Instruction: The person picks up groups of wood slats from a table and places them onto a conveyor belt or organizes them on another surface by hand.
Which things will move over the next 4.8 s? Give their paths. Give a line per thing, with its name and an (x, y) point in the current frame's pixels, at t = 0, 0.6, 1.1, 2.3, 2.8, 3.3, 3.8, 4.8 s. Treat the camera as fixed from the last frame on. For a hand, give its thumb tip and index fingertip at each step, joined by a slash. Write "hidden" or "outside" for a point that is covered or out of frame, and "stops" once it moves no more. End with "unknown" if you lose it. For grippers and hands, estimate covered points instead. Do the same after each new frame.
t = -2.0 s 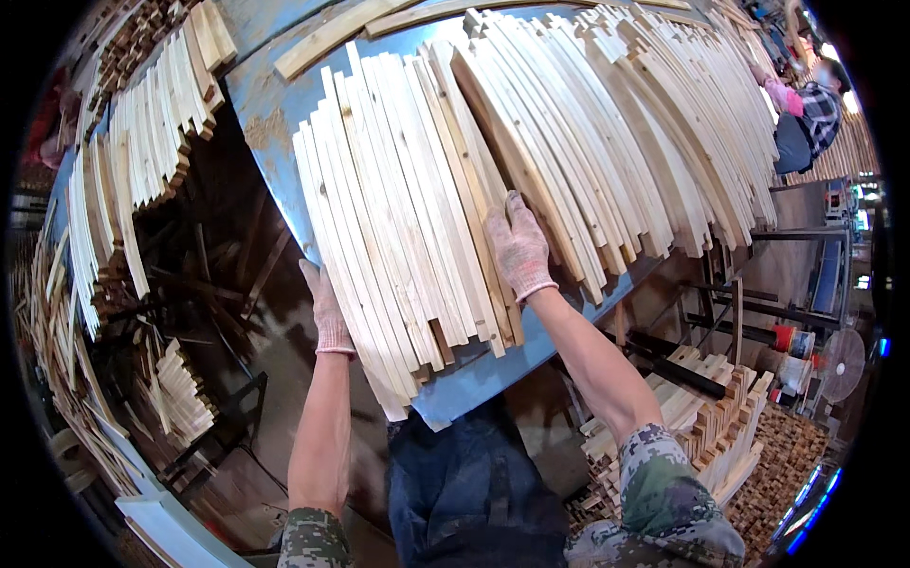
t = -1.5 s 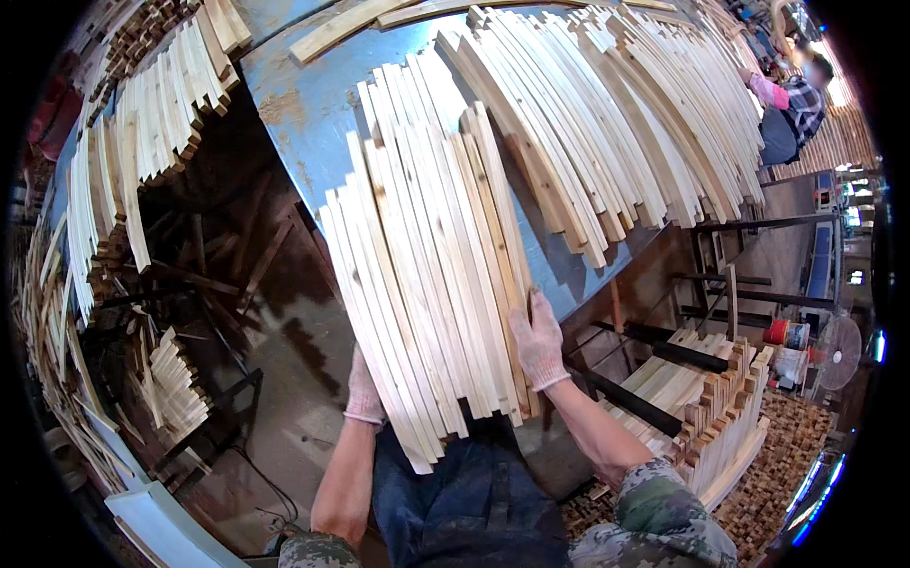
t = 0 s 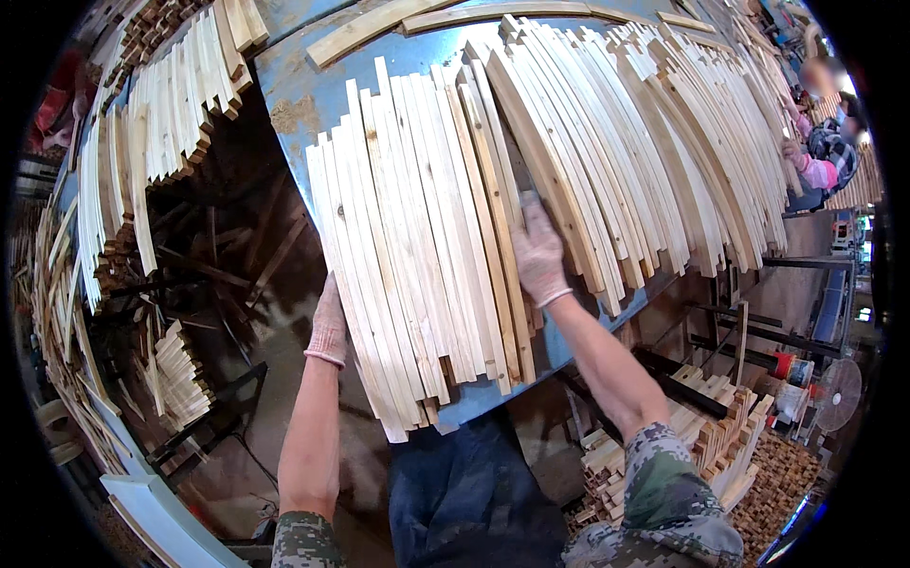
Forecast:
bundle of pale wood slats: (419, 248) (413, 285) (436, 328) outside outside outside outside outside
left hand: (331, 269)/(355, 262) (321, 323)/(357, 315) (355, 372)/(389, 366) outside outside outside outside outside
right hand: (507, 231)/(517, 199) (490, 281)/(492, 268) (520, 322)/(516, 312) (197, 522)/(200, 511) outside outside/(205, 562) outside/(193, 551) outside

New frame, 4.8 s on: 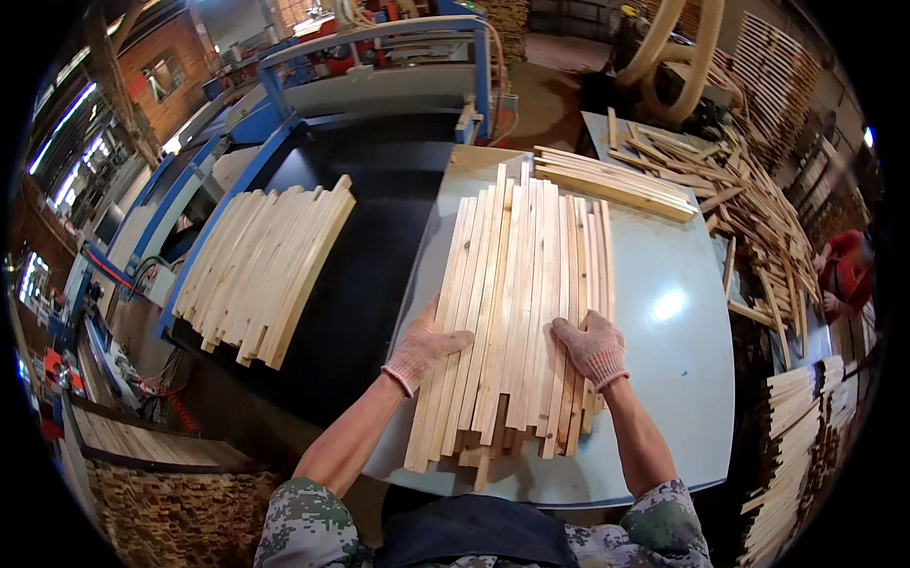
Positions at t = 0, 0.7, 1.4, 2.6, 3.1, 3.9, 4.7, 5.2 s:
bundle of pale wood slats: (509, 315) (370, 307) (353, 299) (355, 301) (361, 292) (386, 171) stops
single pale wood slat: hidden hidden hidden (333, 250) (286, 265) (388, 339) (332, 387) (336, 411)
left hand: (468, 337)/(459, 298) (350, 331)/(343, 310) (349, 333)/(340, 294) (329, 338)/(319, 304) (288, 323)/(297, 305) (226, 314)/(219, 296) (165, 295)/(152, 276) (200, 327)/(211, 321)
right hand: (555, 322)/(583, 340) (409, 321)/(446, 324) (392, 309)/(422, 309) (344, 169)/(372, 143) (397, 281)/(423, 273) (375, 357)/(378, 355) (314, 391)/(331, 389) (314, 411)/(338, 404)

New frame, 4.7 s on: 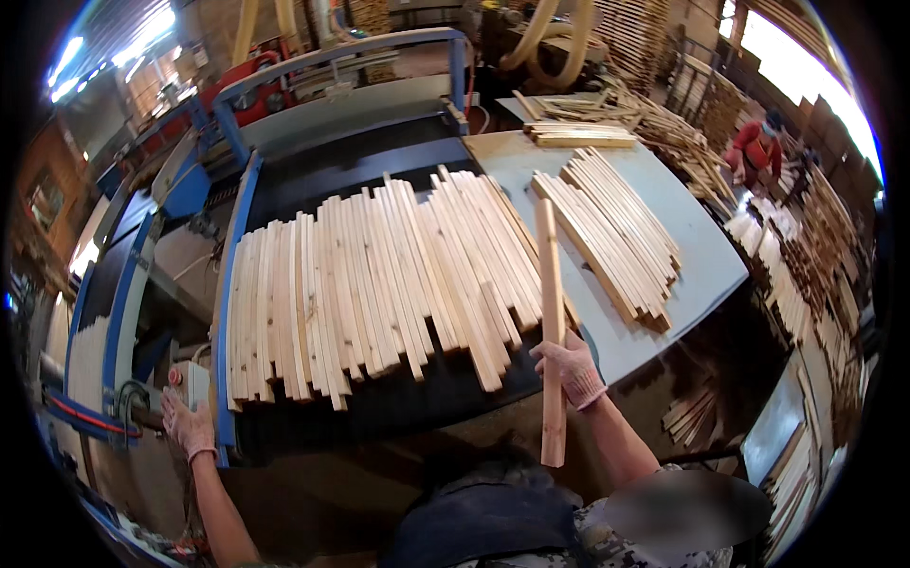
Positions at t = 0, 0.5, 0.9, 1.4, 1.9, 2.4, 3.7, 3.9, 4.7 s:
single pale wood slat: (553, 329) (563, 351) (634, 397) (688, 489) outside hidden hidden hidden hidden
left hand: (198, 405)/(165, 387) (323, 399)/(332, 382) (502, 449)/(509, 443) (543, 477)/(542, 470) (620, 527)/(619, 520) (640, 538)/(641, 533) (628, 474)/(626, 470) (594, 459)/(588, 457) (642, 393)/(631, 395)
right hand: (542, 344)/(544, 339) (549, 365)/(551, 352) (639, 408)/(622, 390) (697, 491)/(689, 474) outside unknown

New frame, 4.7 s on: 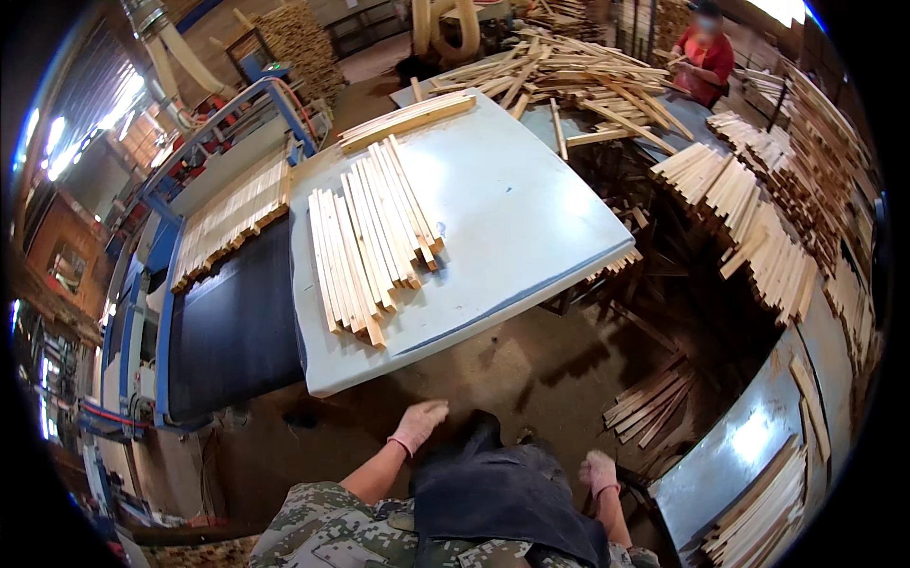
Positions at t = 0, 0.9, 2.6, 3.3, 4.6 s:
small stack of pale wood slats: (370, 239) (357, 226) (365, 242) (457, 215) hidden
left hand: (445, 409)/(446, 407) (391, 306)/(398, 310) (303, 290)/(302, 276) (619, 278)/(624, 274) (683, 185)/(674, 187)
right hand: (589, 455)/(591, 459) (485, 289)/(492, 277) (432, 274)/(437, 257) (634, 439)/(621, 437) (717, 277)/(716, 285)

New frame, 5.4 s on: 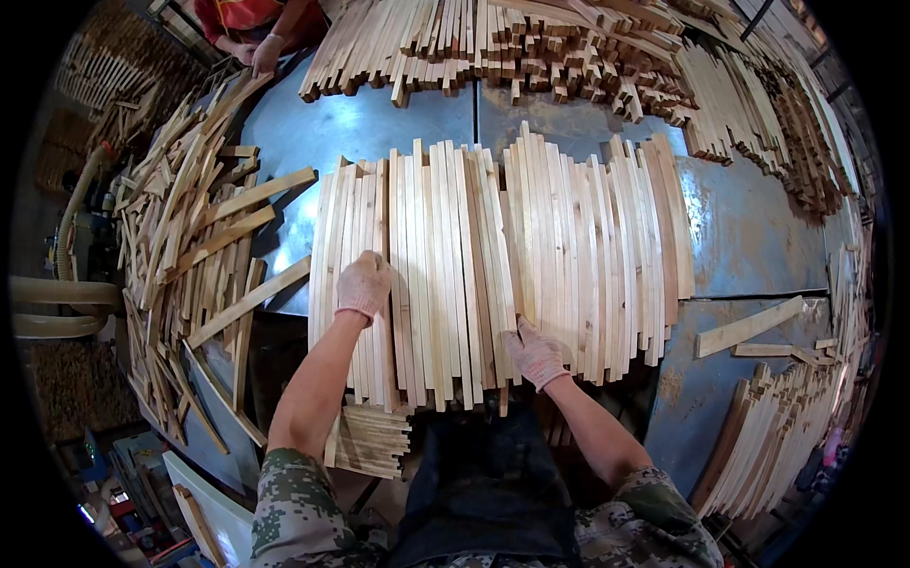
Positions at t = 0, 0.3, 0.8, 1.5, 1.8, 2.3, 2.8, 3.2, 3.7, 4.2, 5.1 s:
wide bundle of pale wood slats: (434, 270) (434, 275) (432, 273) (434, 273) (437, 275) (441, 298) (455, 372) (462, 376) (452, 386) (330, 469) outside
reddish-brown wood slat: hidden hidden hidden hidden hidden hidden hidden hidden hidden (322, 475) outside
left hand: (384, 262)/(376, 262) (385, 256)/(379, 250) (363, 316)/(338, 298) (378, 324)/(362, 318) (376, 318)/(364, 314) (386, 337)/(368, 355) (390, 413)/(399, 415) (418, 424)/(423, 423) (429, 447)/(431, 436) (372, 519)/(372, 510) outside
right hand: (507, 334)/(522, 317) (507, 336)/(522, 320) (509, 333)/(528, 318) (507, 314)/(520, 282) (500, 308)/(521, 269) (502, 310)/(523, 275) (530, 398)/(538, 376) (531, 380)/(532, 374) (544, 369)/(534, 359) (393, 411)/(387, 393) (327, 564)/(323, 548)

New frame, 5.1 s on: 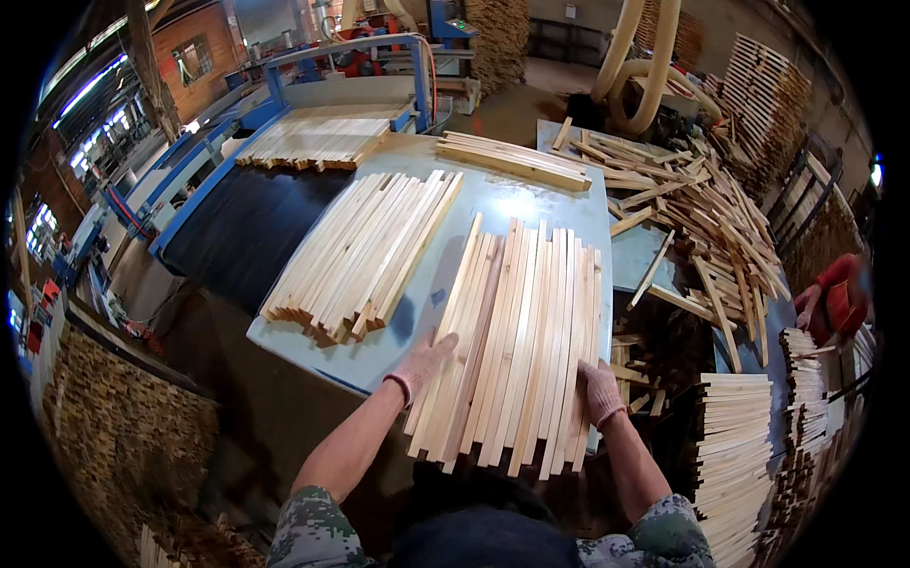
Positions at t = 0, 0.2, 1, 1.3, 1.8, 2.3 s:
wide bundle of pale wood slats: (515, 344) (514, 309) (497, 284) (500, 285) (495, 283) (488, 281)
reddish-brown wood slat: (476, 348) (476, 309) (426, 258) (426, 258) (427, 265) (417, 254)
left hand: (454, 335)/(440, 332) (456, 293)/(433, 297) (333, 247)/(311, 235) (348, 301)/(342, 288) (396, 352)/(383, 347) (317, 309)/(313, 299)
right hand: (578, 362)/(577, 356) (572, 325)/(570, 324) (556, 287)/(557, 289) (567, 289)/(562, 291) (560, 287)/(559, 289) (550, 288)/(553, 291)

